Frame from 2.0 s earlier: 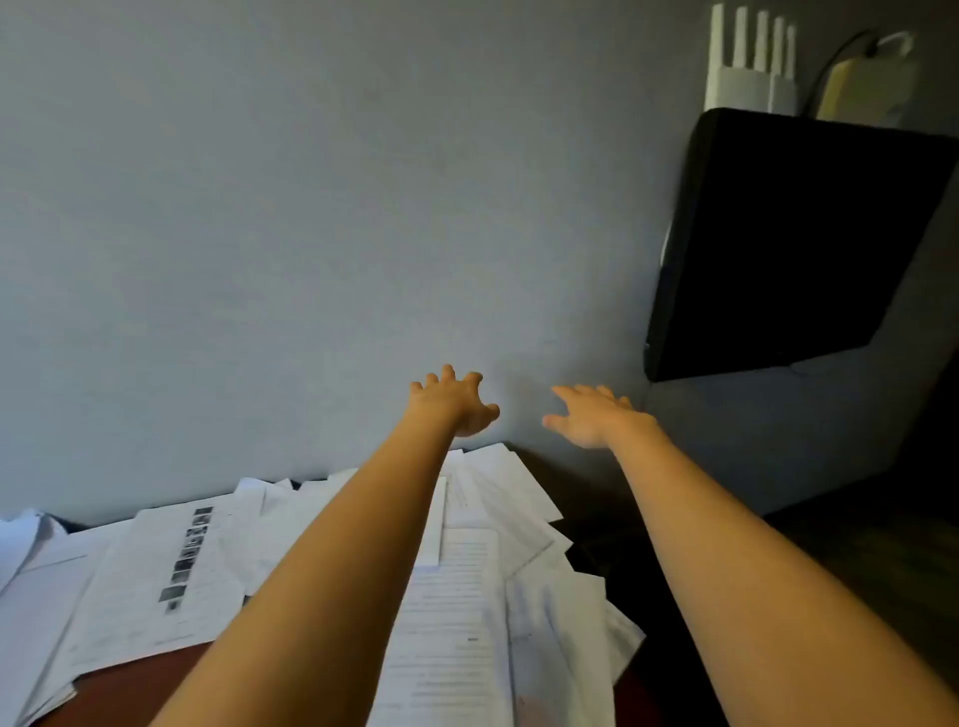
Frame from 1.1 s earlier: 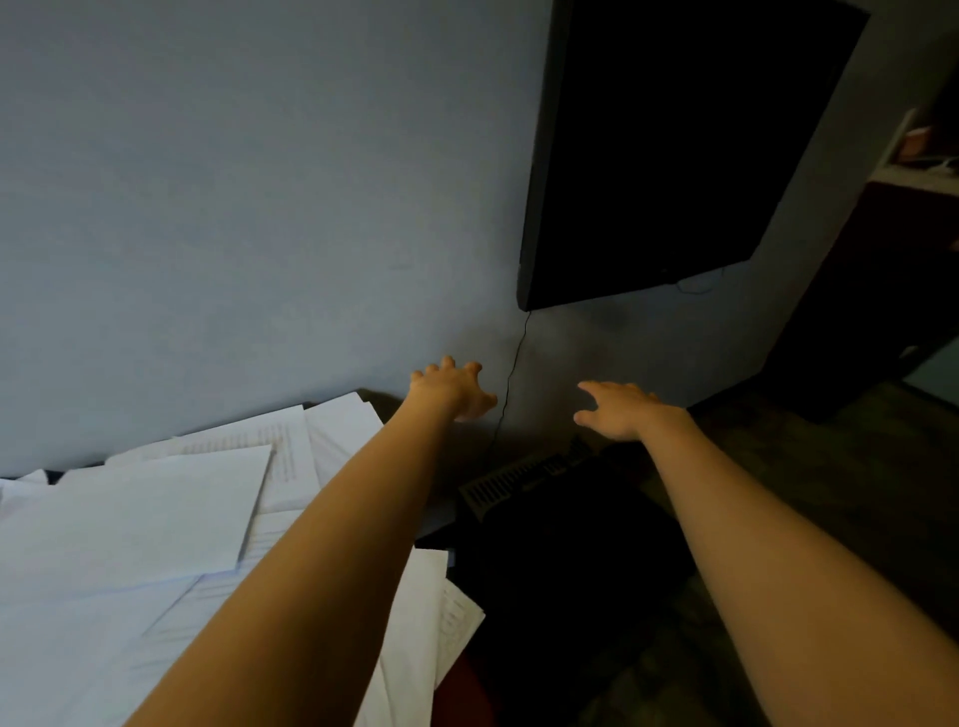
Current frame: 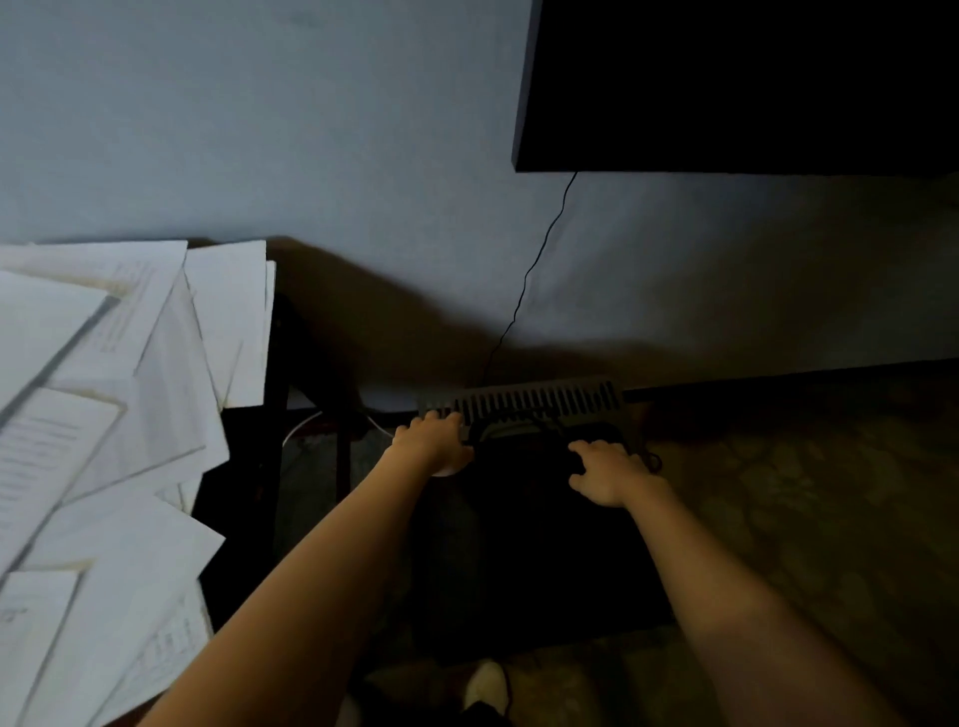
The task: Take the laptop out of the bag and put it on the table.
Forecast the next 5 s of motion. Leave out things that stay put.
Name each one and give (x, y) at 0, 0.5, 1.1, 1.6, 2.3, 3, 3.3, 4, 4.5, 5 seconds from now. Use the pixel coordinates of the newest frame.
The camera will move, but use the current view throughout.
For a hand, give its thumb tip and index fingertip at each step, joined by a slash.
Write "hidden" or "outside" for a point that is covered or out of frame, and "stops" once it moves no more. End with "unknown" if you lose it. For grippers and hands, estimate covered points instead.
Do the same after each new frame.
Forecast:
black laptop bag: (539, 540) (539, 540) (529, 537) (544, 538) (580, 508) (577, 512) (573, 510) stops
left hand: (472, 448)/(457, 415) (473, 444)/(458, 430) (470, 443)/(464, 439) (481, 461)/(484, 450) (541, 494)/(538, 484) (509, 522)/(516, 502) (424, 482)/(434, 480) (410, 510)/(425, 521) (426, 513)/(426, 471) (418, 493)/(419, 497)
right hand: (568, 473)/(569, 441) (538, 433)/(544, 402) (520, 425)/(528, 426) (548, 427)/(550, 426) (623, 457)/(630, 450) (516, 504)/(515, 447) (515, 534)/(501, 446) (513, 526)/(502, 444) stops

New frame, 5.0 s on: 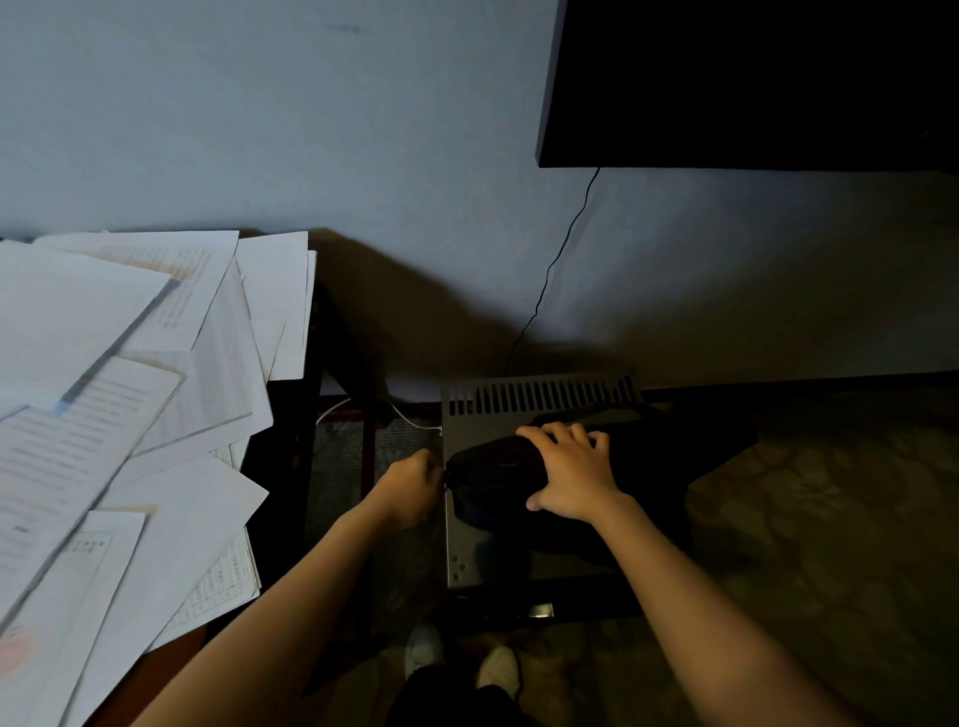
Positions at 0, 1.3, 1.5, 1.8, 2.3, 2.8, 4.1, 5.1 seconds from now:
black laptop bag: (587, 484) (589, 483) (595, 474) (590, 471) (586, 456) (592, 462) (583, 472) (586, 512)
left hand: (439, 464)/(440, 469) (496, 482)/(503, 459) (582, 488)/(576, 447) (583, 485)/(605, 445) (574, 485)/(595, 470) (559, 527)/(583, 502) (537, 480)/(534, 463) (548, 504)/(551, 486)
right hand: (524, 498)/(517, 423) (654, 423)/(657, 419) (654, 410)/(657, 414) (699, 398)/(711, 412) (728, 393)/(732, 407) (722, 395)/(718, 382) (576, 432)/(564, 409) (597, 422)/(591, 407)

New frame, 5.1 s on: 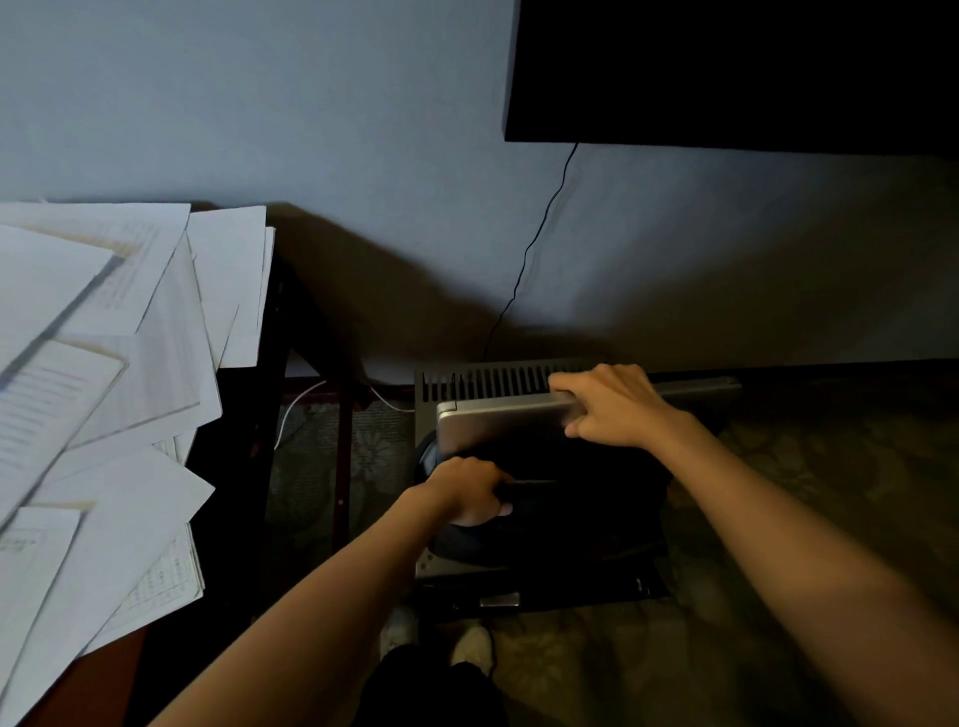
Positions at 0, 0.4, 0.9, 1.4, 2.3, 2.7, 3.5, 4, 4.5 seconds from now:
black laptop bag: (551, 507) (549, 514) (545, 489) (530, 459) (529, 566) hidden hidden hidden hidden
silver HP laptop: (577, 420) (586, 408) (577, 347) (546, 315) (427, 346) (227, 378) outside outside outside
left hand: (511, 501)/(516, 481) (499, 491)/(499, 476) (480, 429)/(485, 410) (475, 398)/(465, 372) (375, 324)/(345, 352) (82, 359)/(94, 390) outside outside outside
right hand: (563, 418)/(556, 402) (567, 406)/(562, 384) (580, 319)/(586, 299) (549, 286)/(558, 269) (460, 274)/(478, 261) (265, 288)/(313, 265) outside outside outside

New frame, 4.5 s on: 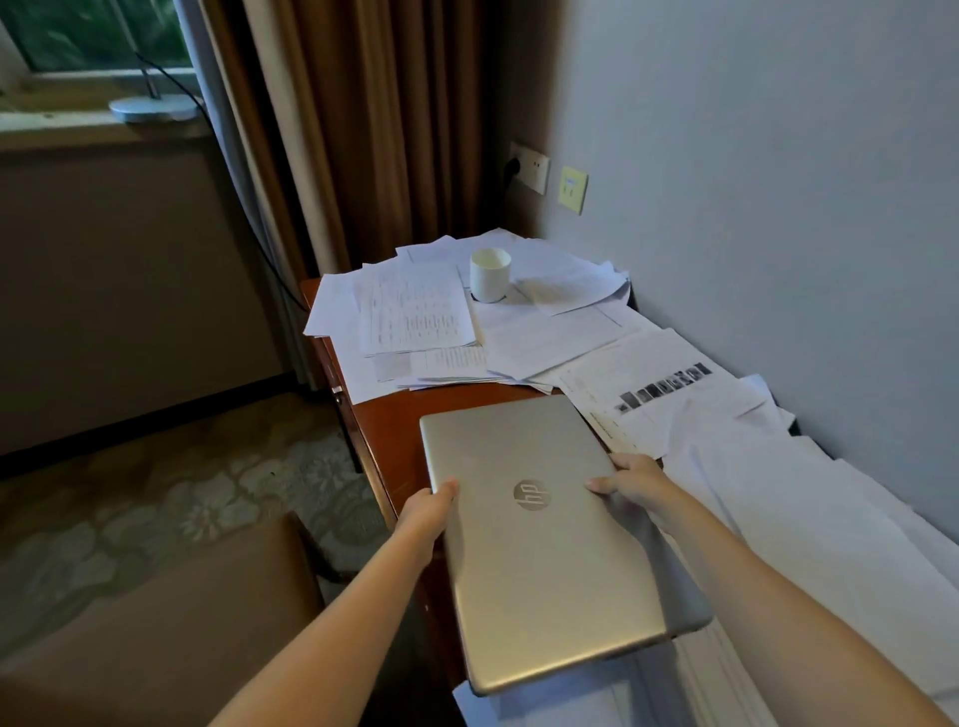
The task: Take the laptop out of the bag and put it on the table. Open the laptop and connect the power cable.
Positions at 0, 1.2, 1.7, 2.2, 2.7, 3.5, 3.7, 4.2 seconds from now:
silver HP laptop: (536, 510) (537, 469) stops
left hand: (450, 479)/(444, 498) (467, 479)/(447, 445) (466, 463)/(456, 471) (635, 449)/(630, 446) (635, 429)/(636, 432) (609, 434)/(619, 432) (574, 450)/(595, 443) (504, 616)/(573, 607)
right hand: (586, 486)/(588, 473) (581, 426)/(578, 418) (586, 426)/(589, 420) (668, 463)/(658, 441) (659, 446)/(663, 436) (644, 464)/(655, 458) (616, 499)/(638, 495) (620, 567)/(650, 550)

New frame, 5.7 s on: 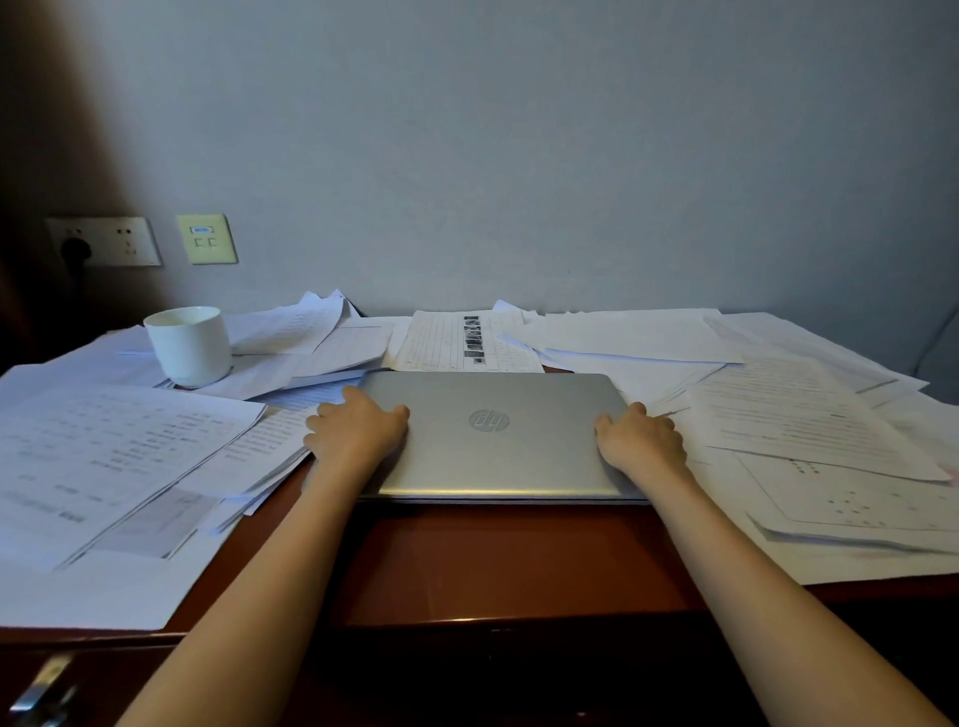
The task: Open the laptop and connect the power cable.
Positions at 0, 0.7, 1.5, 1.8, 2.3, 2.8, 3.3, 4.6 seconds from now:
silver HP laptop: (487, 427) (485, 422) (484, 424) (484, 425) (482, 428) (483, 438) (489, 438) (473, 368)
left hand: (397, 409)/(350, 398) (364, 405)/(358, 424) (375, 412)/(358, 411) (368, 416)/(351, 408) (341, 425)/(339, 415) (310, 432)/(346, 425) (336, 460)/(331, 426) (361, 404)/(368, 358)
right hand: (609, 413)/(639, 417) (609, 397)/(625, 407) (533, 409)/(536, 389) (470, 490)/(468, 447) (472, 484)/(480, 463) (479, 426)/(489, 442) (491, 395)/(496, 404) (479, 220)/(511, 233)

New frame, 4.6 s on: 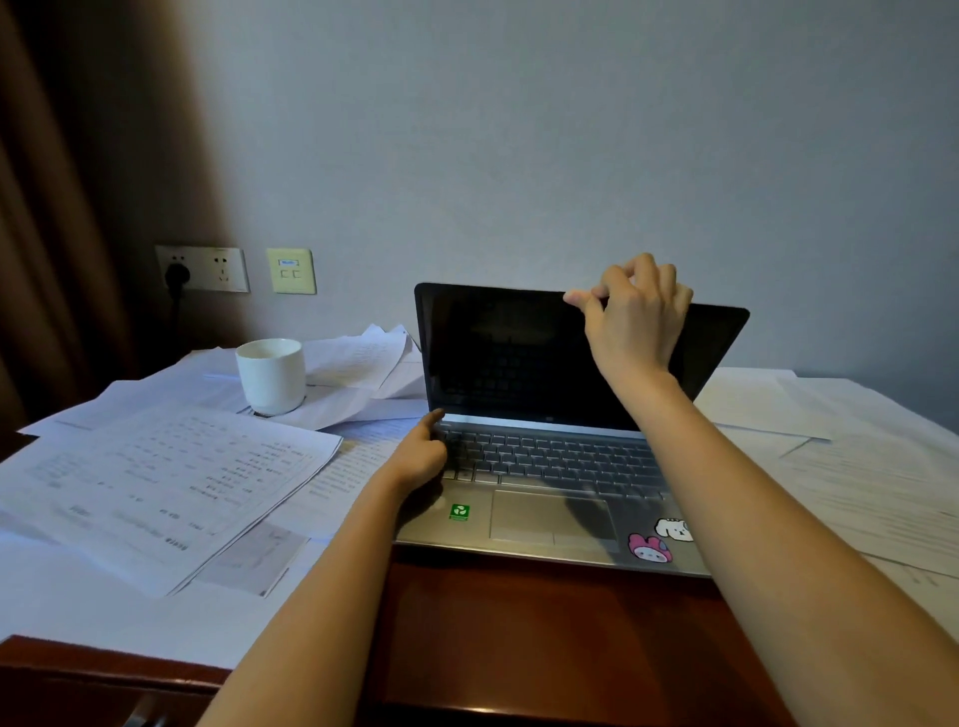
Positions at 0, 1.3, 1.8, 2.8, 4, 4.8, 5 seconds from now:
left hand: (435, 454)/(442, 406) (439, 421)/(439, 411) (439, 436)/(437, 413) (438, 440)/(428, 436) (449, 445)/(430, 440) (471, 464)/(437, 447) (522, 461)/(493, 438)
right hand: (573, 287)/(603, 300) (554, 320)/(584, 276) (551, 329)/(579, 277) (671, 488)/(679, 455) (675, 502)/(676, 499) (710, 510)/(706, 472) (700, 501)/(698, 462)

